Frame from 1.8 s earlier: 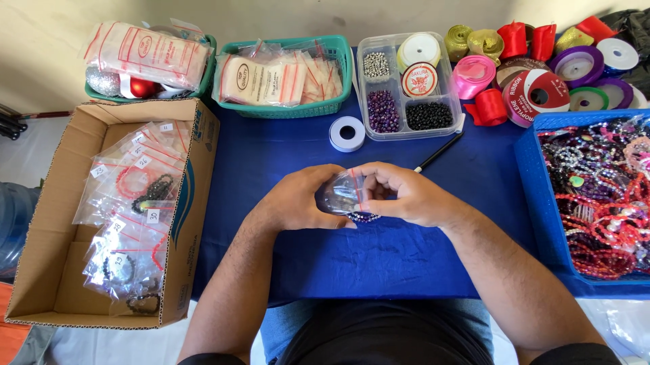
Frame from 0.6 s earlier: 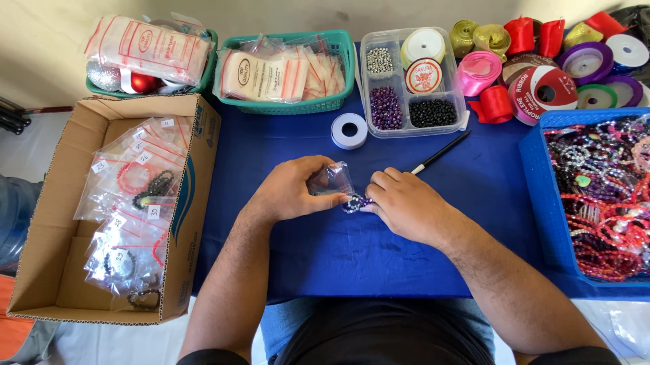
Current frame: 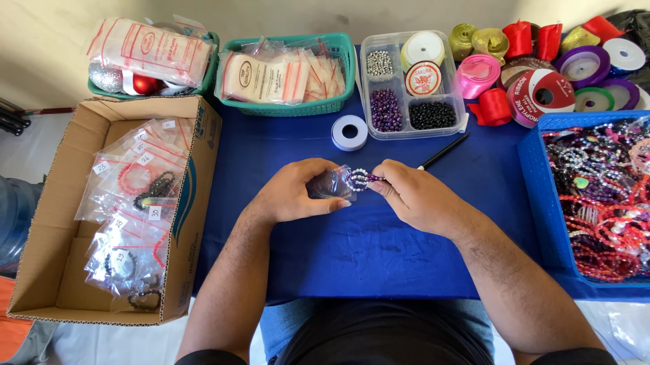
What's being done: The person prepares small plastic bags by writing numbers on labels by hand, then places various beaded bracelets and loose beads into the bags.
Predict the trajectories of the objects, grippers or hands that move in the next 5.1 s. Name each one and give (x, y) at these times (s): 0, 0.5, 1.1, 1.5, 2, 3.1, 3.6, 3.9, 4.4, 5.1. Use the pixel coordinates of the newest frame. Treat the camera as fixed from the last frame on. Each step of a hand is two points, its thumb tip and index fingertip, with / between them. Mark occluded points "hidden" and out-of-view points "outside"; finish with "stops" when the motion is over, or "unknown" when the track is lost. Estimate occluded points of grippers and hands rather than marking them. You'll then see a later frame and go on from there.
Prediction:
small clear zip bag: (331, 186) (320, 209) (322, 208) (324, 207) (347, 213) (352, 202) (358, 192) (357, 184) (360, 187) (371, 197)
purple and silver beaded bracelet: (361, 179) (360, 181) (360, 182) (357, 190) (372, 185) (352, 207) (356, 201) (357, 192) (359, 195) (372, 202)
left hand: (340, 208)/(338, 172) (340, 198)/(343, 176) (340, 192)/(347, 177) (337, 184)/(347, 171) (352, 191)/(357, 174) (347, 178)/(347, 164) (348, 177)/(347, 166) (342, 165)/(348, 169) (339, 162)/(343, 167) (351, 178)/(361, 180)
right hand: (374, 187)/(380, 181) (373, 189)/(379, 182) (375, 189)/(381, 183) (372, 198)/(375, 192) (370, 196)/(376, 178) (370, 191)/(365, 181) (372, 189)/(370, 170) (377, 169)/(377, 167) (381, 167)/(382, 172) (370, 183)/(370, 182)

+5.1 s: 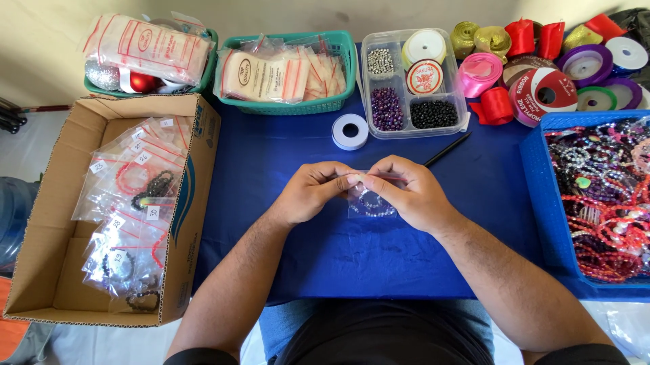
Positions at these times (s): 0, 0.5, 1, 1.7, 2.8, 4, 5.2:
small clear zip bag: (370, 197) (361, 195) (359, 195) (364, 203) (354, 199) (237, 149) (247, 143)
purple and silver beaded bracelet: (371, 202) (361, 202) (359, 203) (363, 209) (353, 207) (236, 152) (246, 148)
left hand: (350, 177)/(360, 179) (344, 170)/(349, 172) (346, 175)/(349, 175) (350, 177)/(359, 176) (339, 171)/(349, 173) (367, 197)/(356, 182) (353, 175)/(347, 172)
right hand: (369, 182)/(369, 182) (370, 178)/(368, 177) (370, 175)/(369, 177) (365, 181)/(366, 179) (374, 174)/(370, 180) (241, 165)/(239, 136) (533, 179)/(533, 158)

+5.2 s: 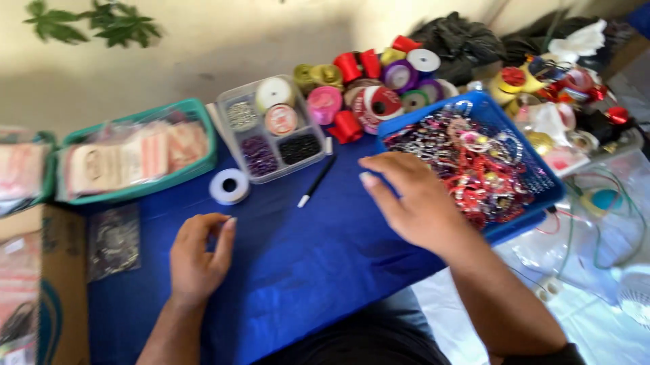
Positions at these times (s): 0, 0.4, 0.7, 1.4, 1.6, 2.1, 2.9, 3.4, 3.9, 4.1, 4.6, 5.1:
red beaded bracelet: hidden (442, 189) (437, 189) (422, 161) (381, 174) (244, 213) (241, 211) (240, 223) (255, 228) (253, 216) (252, 205) (250, 207)
left hand: (232, 223)/(225, 222) (221, 205)/(214, 206) (217, 207)/(209, 209) (218, 209)/(211, 211) (223, 209)/(217, 207) (239, 224)/(245, 217) (232, 218)/(221, 211) (233, 219)/(224, 207) (245, 224)/(236, 218) (250, 224)/(243, 219) (254, 222)/(251, 211) (245, 215)/(239, 207)
right hand: (369, 182)/(365, 163) (457, 194)/(451, 176) (441, 193)/(442, 178) (429, 153)/(436, 149) (384, 166)/(393, 158) (248, 178)/(256, 169) (248, 205)/(242, 189) (247, 215)/(238, 206) (255, 212)/(247, 191) (261, 201)/(252, 182) (261, 196)/(255, 171) (262, 194)/(256, 176)

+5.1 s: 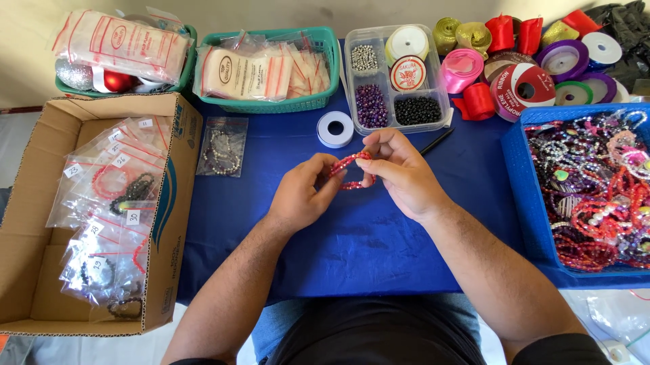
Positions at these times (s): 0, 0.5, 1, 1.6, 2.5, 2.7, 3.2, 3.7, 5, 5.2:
red beaded bracelet: (351, 171) (344, 175) (343, 189) (342, 188) (348, 192) (347, 191) (347, 193) stops
small clear zip bag: hidden hidden hidden hidden hidden hidden (315, 64) (345, 198) (338, 191) (336, 188)
left hand: (342, 177)/(338, 167) (331, 176)/(322, 175) (335, 189)/(322, 176) (337, 181)/(325, 175) (314, 88)/(303, 69) (308, 80)/(302, 72) (304, 59)/(300, 59) (334, 167)/(336, 173) (335, 170)/(334, 177) (331, 167)/(337, 170)
right hand: (367, 162)/(367, 143) (357, 168)/(360, 161) (358, 187)/(365, 181) (358, 182)/(364, 180) (356, 186)/(365, 182) (356, 188)/(366, 184) (355, 186)/(364, 175) (372, 161)/(360, 166) (363, 167)/(365, 170) (362, 169)/(356, 177)

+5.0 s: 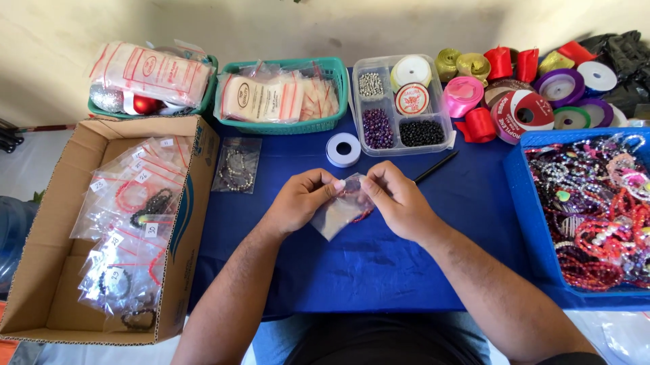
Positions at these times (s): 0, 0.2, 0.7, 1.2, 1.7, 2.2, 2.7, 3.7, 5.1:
red beaded bracelet: (356, 212) (356, 212) (353, 209) (350, 206) (347, 209) (344, 212) (359, 184) (352, 201) (354, 206)
small clear zip bag: (342, 206) (340, 203) (340, 209) (319, 200) (318, 200) (317, 198) (318, 199) (344, 219) (354, 196)
left hand: (339, 186)/(338, 192) (336, 183)/(341, 186) (354, 223)/(352, 184) (330, 187)/(326, 171) (330, 189)/(326, 174) (328, 186)/(324, 171) (327, 190)/(328, 172) (348, 207)/(353, 180) (339, 183)/(341, 182)
right hand: (365, 182)/(368, 186) (365, 185)/(359, 192) (365, 194)/(347, 193) (351, 225)/(358, 184) (356, 220)/(364, 209) (362, 222)/(364, 211) (370, 194)/(377, 185) (368, 191)/(364, 181) (370, 182)/(372, 183)

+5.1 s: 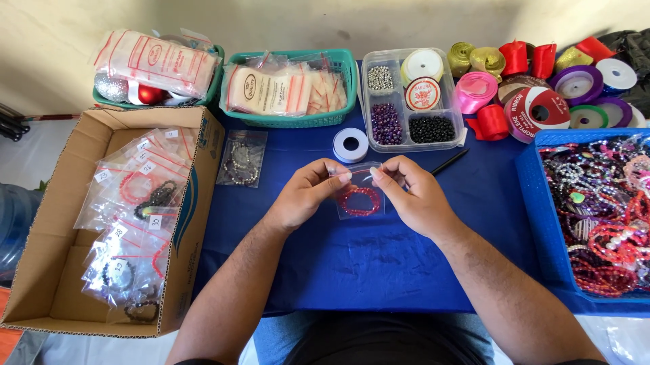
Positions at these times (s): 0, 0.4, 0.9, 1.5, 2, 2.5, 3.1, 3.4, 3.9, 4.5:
red beaded bracelet: (359, 201) (358, 204) (360, 206) (361, 216) (360, 219) (354, 216) (349, 207) (354, 194) (270, 169) (229, 164)
small clear zip bag: (359, 191) (359, 194) (361, 195) (361, 205) (360, 210) (356, 205) (349, 198) (355, 181) (272, 156) (232, 155)
left hand: (343, 177)/(345, 176) (342, 174)/(342, 175) (341, 175)/(341, 180) (348, 181)/(352, 184) (350, 183)/(357, 185) (339, 175)/(345, 180) (333, 169)/(341, 173) (315, 153)/(332, 155) (369, 225)/(371, 190) (368, 223)/(375, 183)
right hand: (375, 177)/(377, 178) (377, 176)/(378, 176) (379, 175)/(378, 175) (366, 184)/(366, 186) (362, 185)/(361, 187) (367, 182)/(366, 184) (373, 179)/(366, 171) (364, 190)/(376, 150) (277, 163)/(274, 157) (239, 167)/(239, 150)

